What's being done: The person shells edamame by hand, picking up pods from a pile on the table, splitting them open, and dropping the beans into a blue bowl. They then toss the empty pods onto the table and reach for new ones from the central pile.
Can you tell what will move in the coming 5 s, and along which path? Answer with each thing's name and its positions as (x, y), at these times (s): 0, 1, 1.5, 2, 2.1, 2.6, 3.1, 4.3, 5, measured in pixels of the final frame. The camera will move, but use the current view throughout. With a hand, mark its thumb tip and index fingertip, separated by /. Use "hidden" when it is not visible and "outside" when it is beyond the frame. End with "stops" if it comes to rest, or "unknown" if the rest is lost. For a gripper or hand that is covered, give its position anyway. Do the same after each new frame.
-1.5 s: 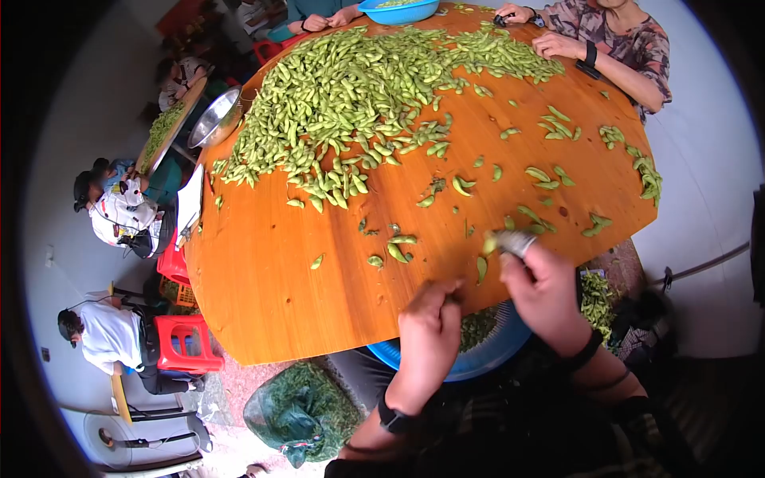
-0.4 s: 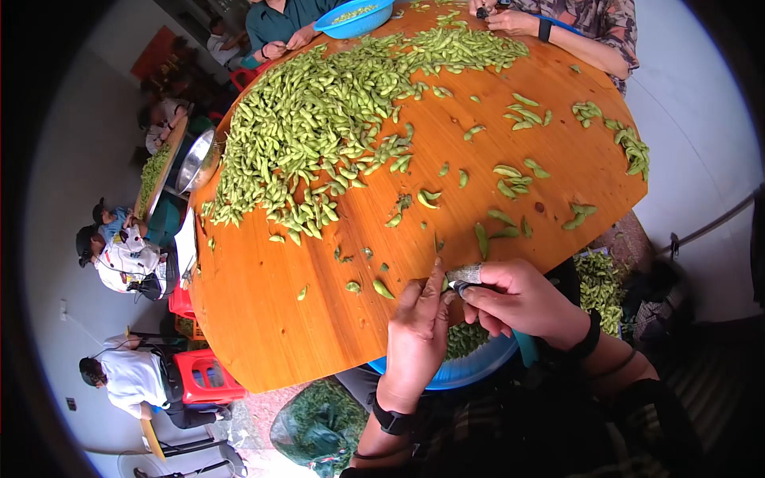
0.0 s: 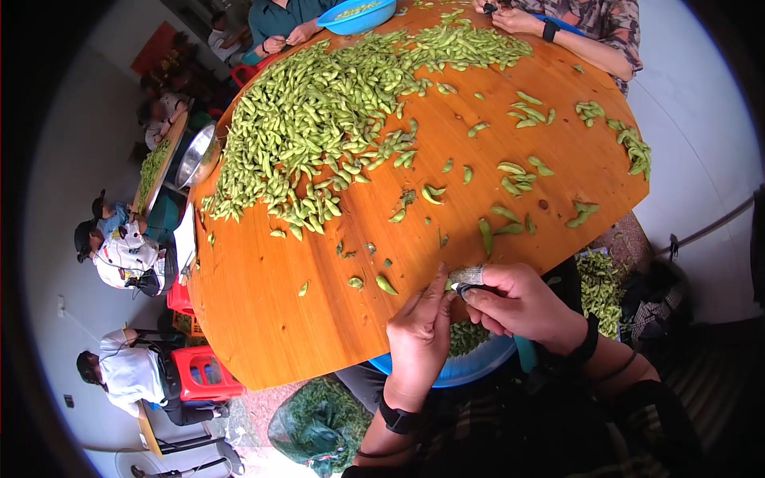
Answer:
small knife with teal handle: (471, 289) (463, 296) (463, 296) (478, 292) (482, 292) (487, 285) (474, 295) (470, 286) (560, 199)
green edamame pod: (451, 284) (426, 292) (439, 295) (460, 302) (457, 307) (464, 296) (451, 292) (443, 295) (535, 167)
left hand: (443, 297)/(442, 268) (438, 286)/(431, 278) (427, 293)/(436, 292) (450, 310)/(441, 313) (455, 314)/(446, 312) (459, 307)/(455, 307) (440, 292)/(446, 269) (388, 278)/(451, 254) (461, 355)/(468, 337)
right hand: (468, 297)/(470, 308) (450, 299)/(438, 281) (458, 303)/(448, 304) (466, 307)/(469, 294) (469, 311)/(480, 304) (472, 304)/(483, 306) (462, 304)/(471, 292) (454, 303)/(465, 285) (552, 207)/(551, 199)

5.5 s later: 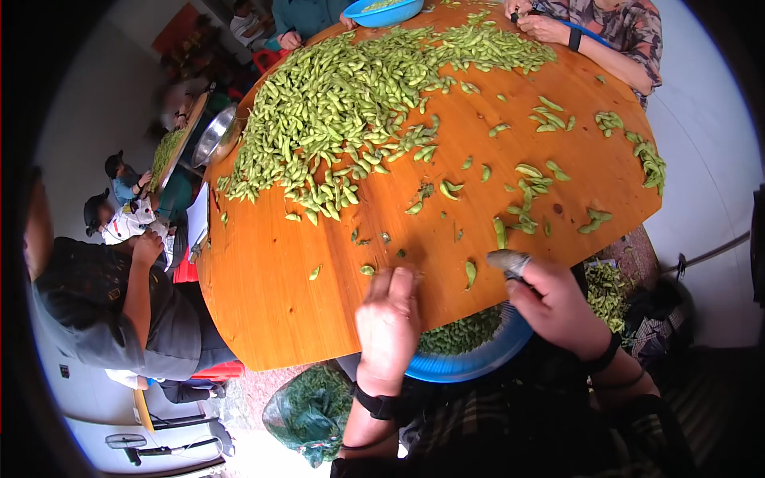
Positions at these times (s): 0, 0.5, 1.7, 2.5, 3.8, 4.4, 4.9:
small knife with teal handle: (518, 278) (485, 290) (484, 288) (504, 263) (554, 215) stops
plump edamame pod: (425, 276) (456, 277) (459, 285) (479, 254) hidden hidden hidden
left hand: (410, 281)/(410, 279) (455, 282)/(454, 263) (455, 294)/(452, 278) (450, 311)/(449, 282) (402, 267)/(401, 252) (420, 217)/(419, 209) (440, 201)/(444, 184)
right hand: (513, 288)/(496, 260) (483, 300)/(474, 293) (476, 295)/(467, 287) (497, 266)/(484, 248) (550, 219)/(541, 217) (550, 218)/(543, 216) (551, 222)/(544, 223)

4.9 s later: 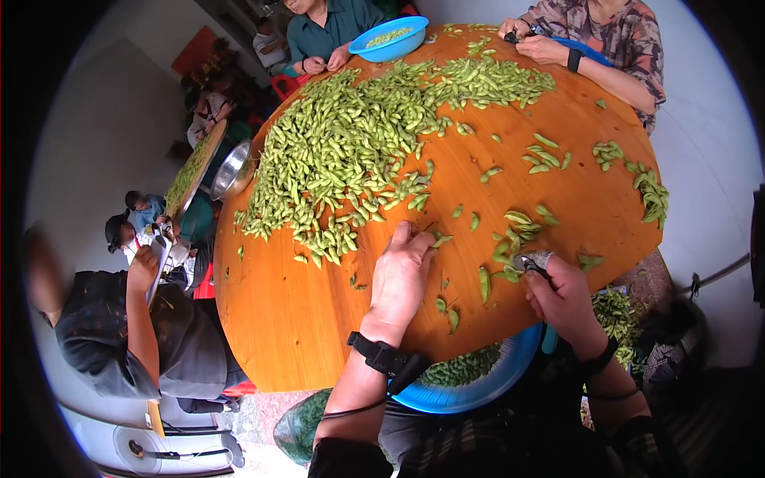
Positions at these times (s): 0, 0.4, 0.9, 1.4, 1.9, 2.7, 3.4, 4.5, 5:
small knife with teal handle: (534, 268) (478, 312) (468, 325) (465, 336) (464, 335) (468, 315) (582, 294) (627, 309) (649, 315)
curved edamame pod: (440, 240) (462, 311) (444, 316) (448, 324) (448, 330) (446, 309) (468, 269) hidden hidden
bunch of empty edamame shells: (513, 241) (513, 241) (513, 241) (513, 241) (513, 241) (513, 241) (513, 241) (514, 237) (559, 228)
left hand: (427, 252)/(430, 236) (461, 312)/(456, 293) (443, 327)/(440, 306) (443, 333)/(442, 313) (441, 338)/(441, 333) (405, 350)/(416, 344) (385, 349)/(329, 325) (498, 263)/(450, 201) (574, 242)/(540, 185)
right hand: (531, 274)/(524, 275) (474, 319)/(474, 319) (465, 334)/(473, 340) (465, 343)/(464, 352) (462, 341)/(456, 345) (464, 324)/(453, 307) (579, 300)/(572, 296) (625, 314)/(619, 316) (647, 321)/(643, 310)

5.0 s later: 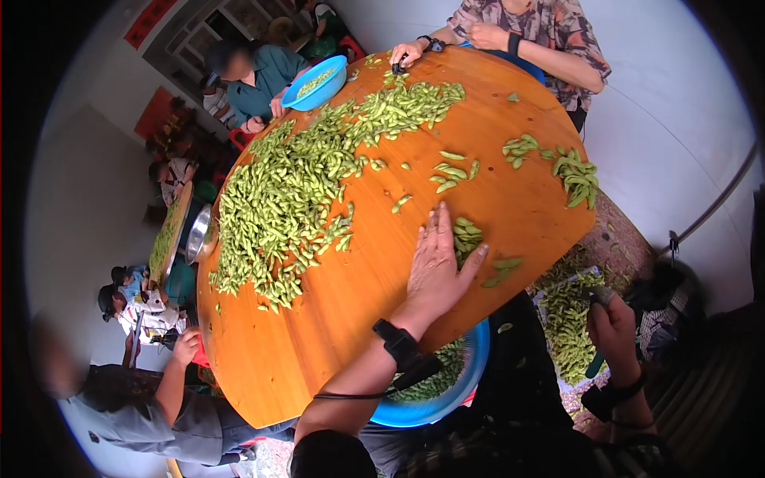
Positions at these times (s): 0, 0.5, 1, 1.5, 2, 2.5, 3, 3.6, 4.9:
small knife with teal handle: (595, 300) (644, 330) (610, 317) (585, 326) (498, 328) (458, 334) (436, 339) (369, 337) (356, 343)
handful of edamame pods: (337, 231) (337, 231) (336, 230) (348, 259) (335, 284) stops
left hand: (483, 250)/(437, 205) (641, 277)/(629, 234) (367, 256)/(357, 244) (354, 270)/(349, 259) (321, 308)/(317, 295) (325, 310)/(322, 303) (334, 316)/(326, 308) (346, 336)/(344, 329) (345, 347)/(346, 342)
right hand: (594, 306)/(586, 296) (642, 335)/(639, 322) (609, 323)/(602, 315) (584, 328)/(577, 327) (501, 336)/(491, 327) (460, 338)/(448, 329) (433, 344)/(422, 331) (368, 348)/(367, 345) (356, 347)/(353, 351)

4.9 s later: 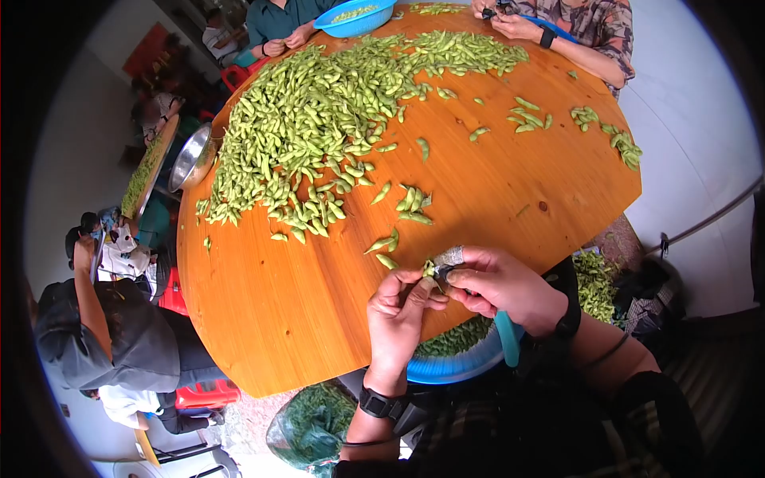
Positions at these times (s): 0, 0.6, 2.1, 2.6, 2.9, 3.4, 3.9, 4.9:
small knife with teal handle: (452, 274) (451, 275) (463, 268) (466, 277) (466, 273) (473, 270) (473, 270) (534, 213)
green edamame pod: hidden hidden (418, 263) (442, 267) (440, 270) (446, 268) (447, 273) (492, 192)
left hand: (426, 282)/(428, 276) (425, 278)/(421, 269) (419, 265)/(422, 248) (443, 278)/(437, 251) (443, 281)/(439, 258) (438, 274)/(437, 263) (429, 274)/(437, 265) (392, 264)/(378, 262)
right hand: (452, 279)/(445, 284) (448, 284)/(435, 279) (464, 280)/(455, 267) (464, 282)/(469, 290) (464, 277)/(455, 275) (472, 280)/(456, 269) (472, 278)/(456, 273) (533, 216)/(520, 210)

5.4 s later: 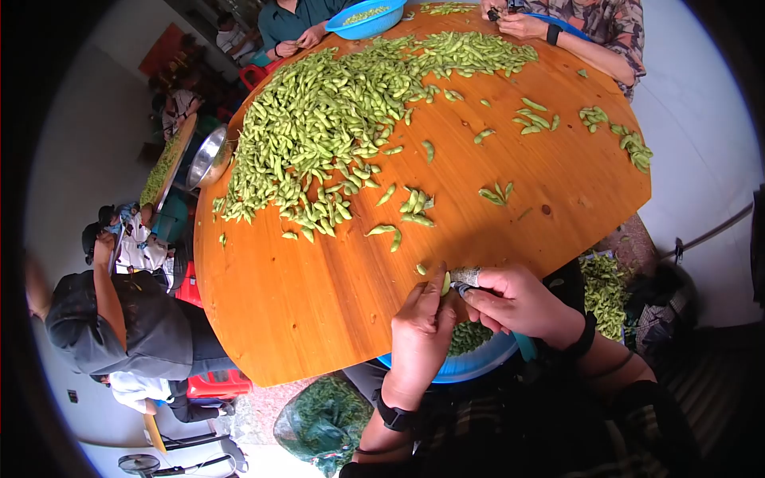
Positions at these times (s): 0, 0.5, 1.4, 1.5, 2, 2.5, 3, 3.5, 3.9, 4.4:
small knife with teal handle: (469, 289) (465, 294) (466, 295) (467, 293) (463, 298) (541, 206) (542, 210) (528, 224) (478, 271) (478, 289)
green edamame pod: (446, 283) (443, 288) (436, 299) (438, 298) (431, 292) (521, 204) (523, 206) (511, 221) hidden hidden
curved edamame pod: (380, 229) (380, 229) (380, 229) (380, 229) (380, 229) (380, 229) (380, 229) (385, 228) (460, 258) (457, 276)
left hand: (447, 301)/(443, 266) (447, 303)/(440, 281) (431, 300)/(443, 292) (431, 303)/(444, 291) (437, 296)/(446, 302) (456, 353)/(467, 341) (425, 272)/(427, 265) (381, 242)/(382, 231) (450, 276)/(447, 256) (451, 294)/(448, 273)
right hand: (468, 296)/(471, 308) (462, 303)/(461, 311) (461, 302)/(450, 302) (463, 302)/(453, 301) (460, 304)/(446, 298) (538, 209)/(532, 214) (539, 212)/(539, 222) (528, 227)/(516, 221) (477, 277)/(480, 292) (473, 293)/(480, 308)

